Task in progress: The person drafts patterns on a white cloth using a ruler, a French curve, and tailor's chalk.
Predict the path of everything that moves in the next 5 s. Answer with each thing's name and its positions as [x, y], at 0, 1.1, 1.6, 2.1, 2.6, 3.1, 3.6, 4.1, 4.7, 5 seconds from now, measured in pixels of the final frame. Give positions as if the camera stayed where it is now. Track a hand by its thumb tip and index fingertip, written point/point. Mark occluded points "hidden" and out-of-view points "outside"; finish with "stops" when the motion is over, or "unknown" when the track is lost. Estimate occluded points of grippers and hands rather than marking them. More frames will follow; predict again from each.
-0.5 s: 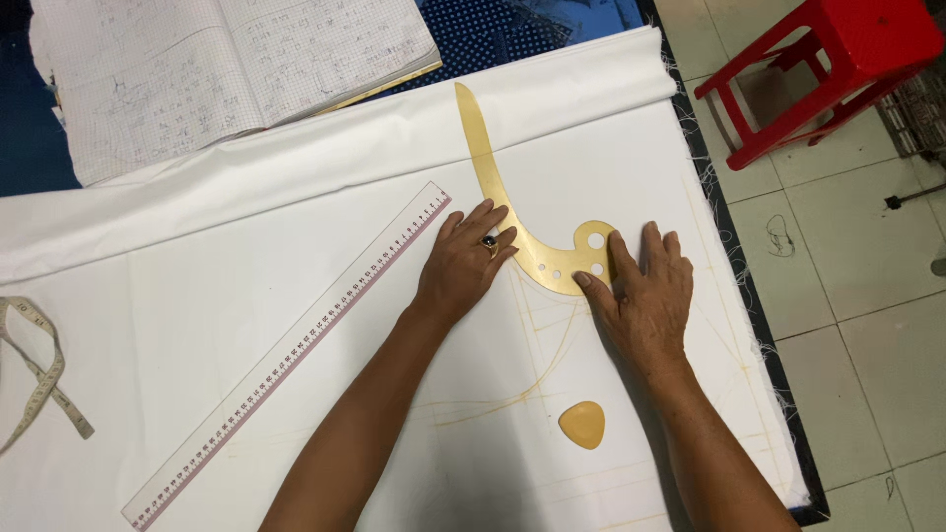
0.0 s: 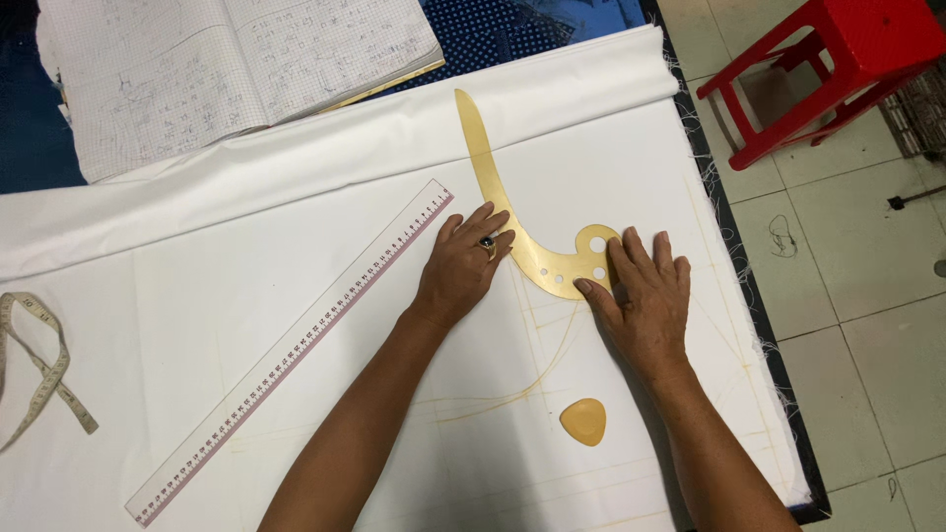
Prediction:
left hand: [506, 250]/[513, 238] [496, 250]/[509, 239] [496, 249]/[510, 235] [498, 248]/[511, 231] [516, 239]/[510, 230] [521, 235]/[511, 221] [541, 259]/[510, 205] [543, 257]/[505, 192] [546, 261]/[508, 213] [547, 260]/[509, 216]
right hand: [579, 279]/[610, 238] [581, 278]/[608, 239] [581, 273]/[610, 238] [586, 270]/[615, 236] [585, 270]/[615, 237] [587, 269]/[615, 236] [587, 268]/[616, 235] [587, 266]/[615, 234] [585, 434]/[607, 383] [577, 436]/[600, 395]

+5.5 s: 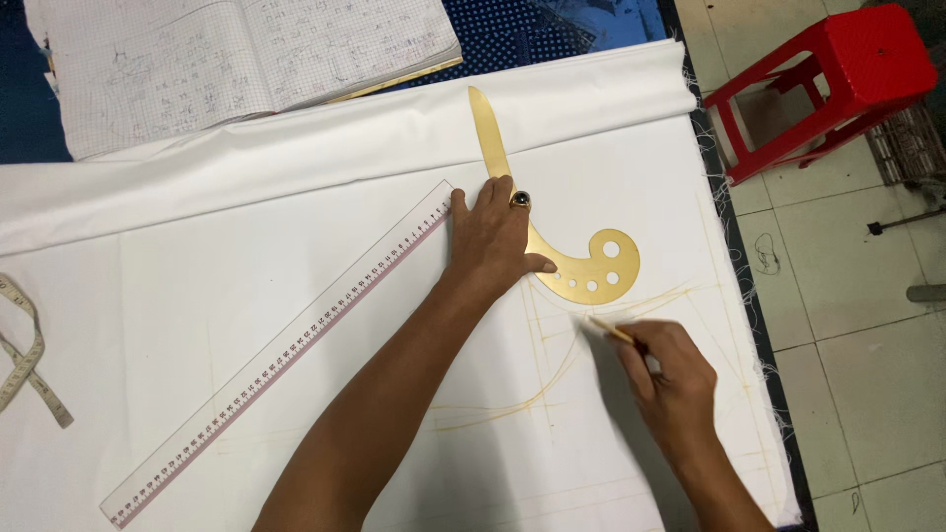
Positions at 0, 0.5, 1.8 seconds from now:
yellow triangular tailor's chalk: [612, 331] [591, 315] [537, 279]
left hand: [552, 270]/[519, 220] [549, 266]/[521, 211] [538, 244]/[520, 216]
right hand: [618, 345]/[619, 340] [611, 321]/[600, 311] [544, 286]/[547, 287]

